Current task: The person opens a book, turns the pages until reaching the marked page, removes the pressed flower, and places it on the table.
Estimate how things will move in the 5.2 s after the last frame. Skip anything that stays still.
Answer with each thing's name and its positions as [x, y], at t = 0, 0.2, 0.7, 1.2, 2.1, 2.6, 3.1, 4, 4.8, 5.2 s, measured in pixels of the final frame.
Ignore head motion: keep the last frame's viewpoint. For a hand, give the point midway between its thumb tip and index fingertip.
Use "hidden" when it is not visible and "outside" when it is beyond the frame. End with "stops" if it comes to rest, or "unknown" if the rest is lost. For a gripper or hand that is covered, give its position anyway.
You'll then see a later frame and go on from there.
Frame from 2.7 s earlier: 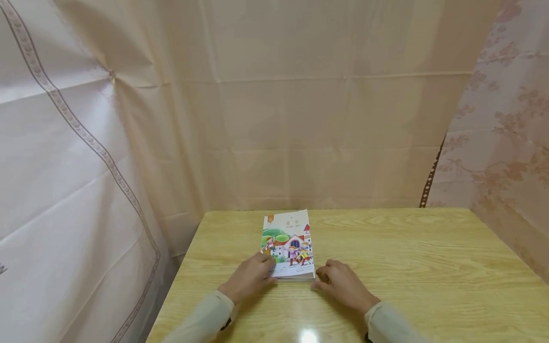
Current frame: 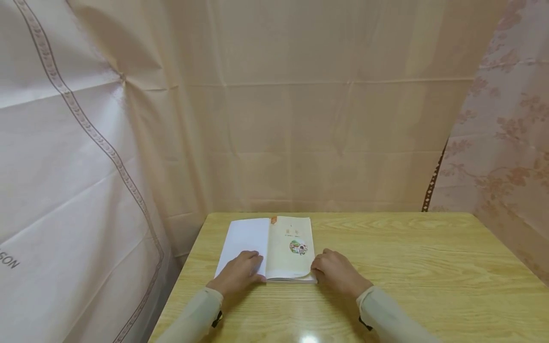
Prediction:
right hand: [314, 273] [314, 272] [311, 266] [311, 261] [311, 277] [311, 274] [312, 271] [309, 258] [310, 274] [313, 272]

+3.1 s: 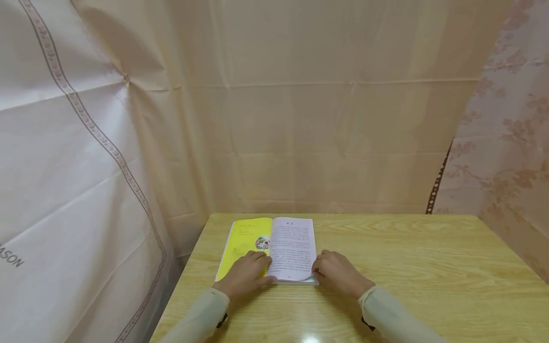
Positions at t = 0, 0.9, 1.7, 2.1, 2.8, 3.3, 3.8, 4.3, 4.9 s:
right hand: [314, 273] [311, 260] [312, 276] [315, 274] [313, 273] [309, 263] [312, 268] [313, 277] [314, 274]

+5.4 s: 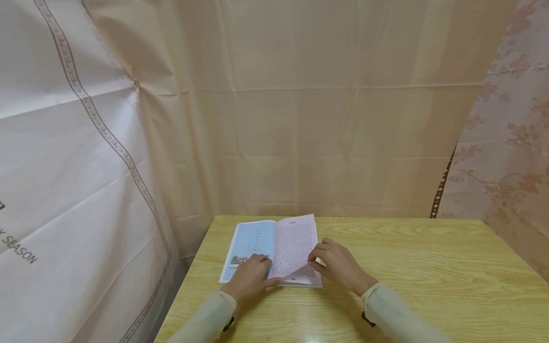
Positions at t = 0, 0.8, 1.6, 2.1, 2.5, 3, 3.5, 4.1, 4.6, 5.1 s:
left hand: [277, 273] [265, 266] [272, 275] [278, 276] [277, 274] [264, 271] [269, 270] [270, 273] [275, 278] [268, 271]
right hand: [311, 264] [315, 281] [318, 278] [316, 271] [308, 262] [313, 275] [317, 281] [316, 278] [311, 266] [305, 254]

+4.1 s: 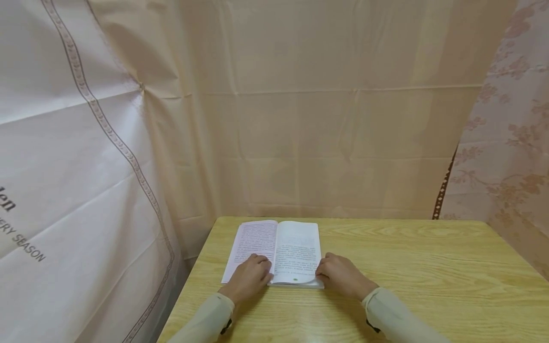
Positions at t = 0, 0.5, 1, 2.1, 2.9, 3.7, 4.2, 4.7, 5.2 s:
left hand: [272, 273] [277, 279] [270, 271] [270, 272] [277, 277] [267, 277] [259, 277] [262, 271] [274, 272]
right hand: [318, 279] [312, 266] [306, 255] [318, 279] [316, 277] [312, 260] [315, 282] [317, 281] [318, 276]

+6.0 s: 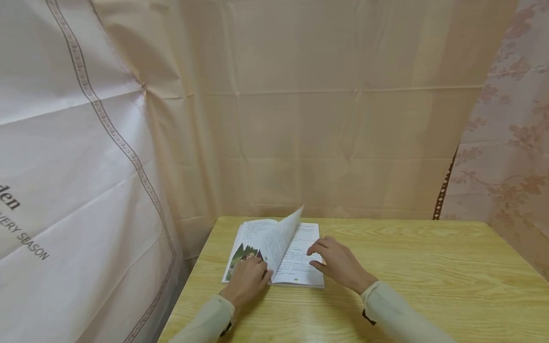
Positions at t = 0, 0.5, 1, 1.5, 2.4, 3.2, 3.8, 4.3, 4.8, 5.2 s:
left hand: [269, 273] [269, 270] [271, 270] [272, 270] [278, 277] [268, 253] [271, 267] [275, 270] [280, 279] [271, 273]
right hand: [310, 260] [317, 279] [319, 283] [320, 278] [313, 266] [317, 282] [318, 279] [319, 275] [309, 262] [311, 262]

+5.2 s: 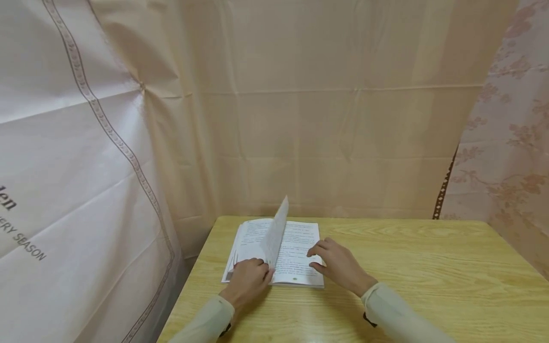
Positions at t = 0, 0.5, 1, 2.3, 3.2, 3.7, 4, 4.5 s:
left hand: [270, 272] [259, 269] [258, 261] [271, 269] [279, 276] [268, 265] stops
right hand: [310, 262] [317, 283] [318, 284] [319, 278] [305, 262] [311, 264] [315, 277] [318, 281]

